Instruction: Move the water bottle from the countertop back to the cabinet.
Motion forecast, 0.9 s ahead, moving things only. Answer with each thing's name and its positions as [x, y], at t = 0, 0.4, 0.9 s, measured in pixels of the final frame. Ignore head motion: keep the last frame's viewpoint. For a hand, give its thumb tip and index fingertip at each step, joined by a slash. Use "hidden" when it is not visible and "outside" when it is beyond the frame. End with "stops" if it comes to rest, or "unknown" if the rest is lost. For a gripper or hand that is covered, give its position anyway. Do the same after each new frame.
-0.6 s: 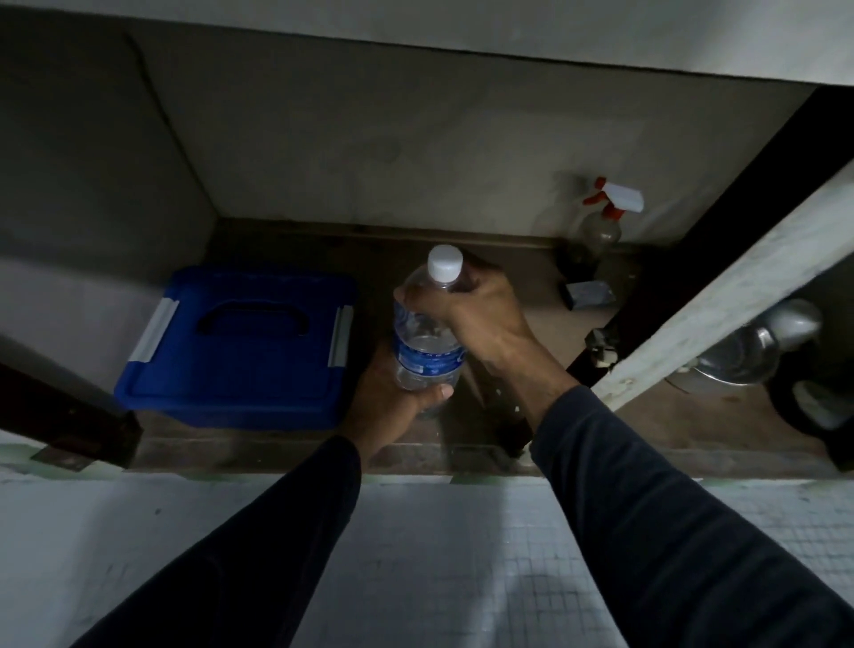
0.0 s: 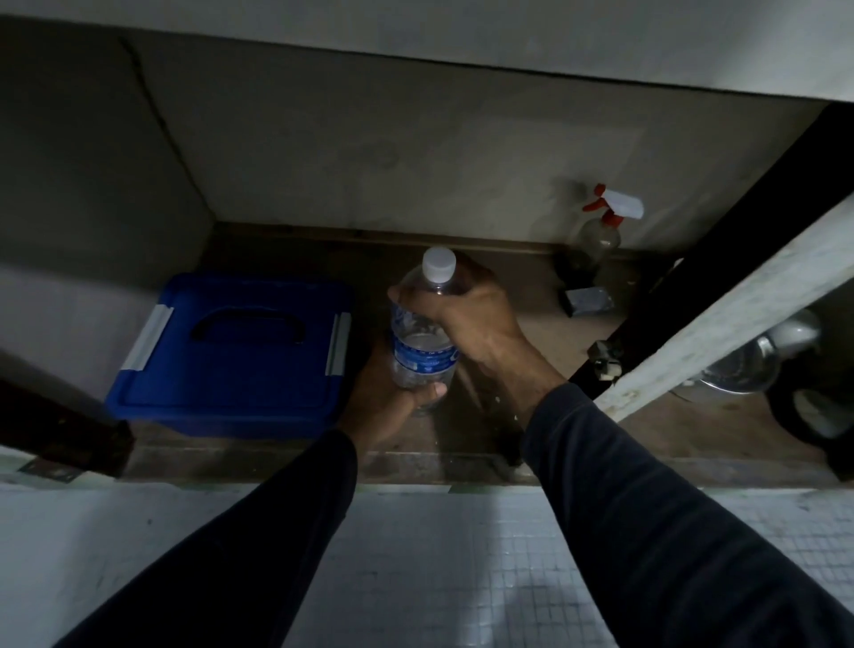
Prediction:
left hand: [444, 392]/[423, 330] [436, 394]/[415, 341] [412, 436]/[392, 368]
right hand: [393, 297]/[420, 277] [396, 320]/[429, 286] [427, 408]/[462, 352]

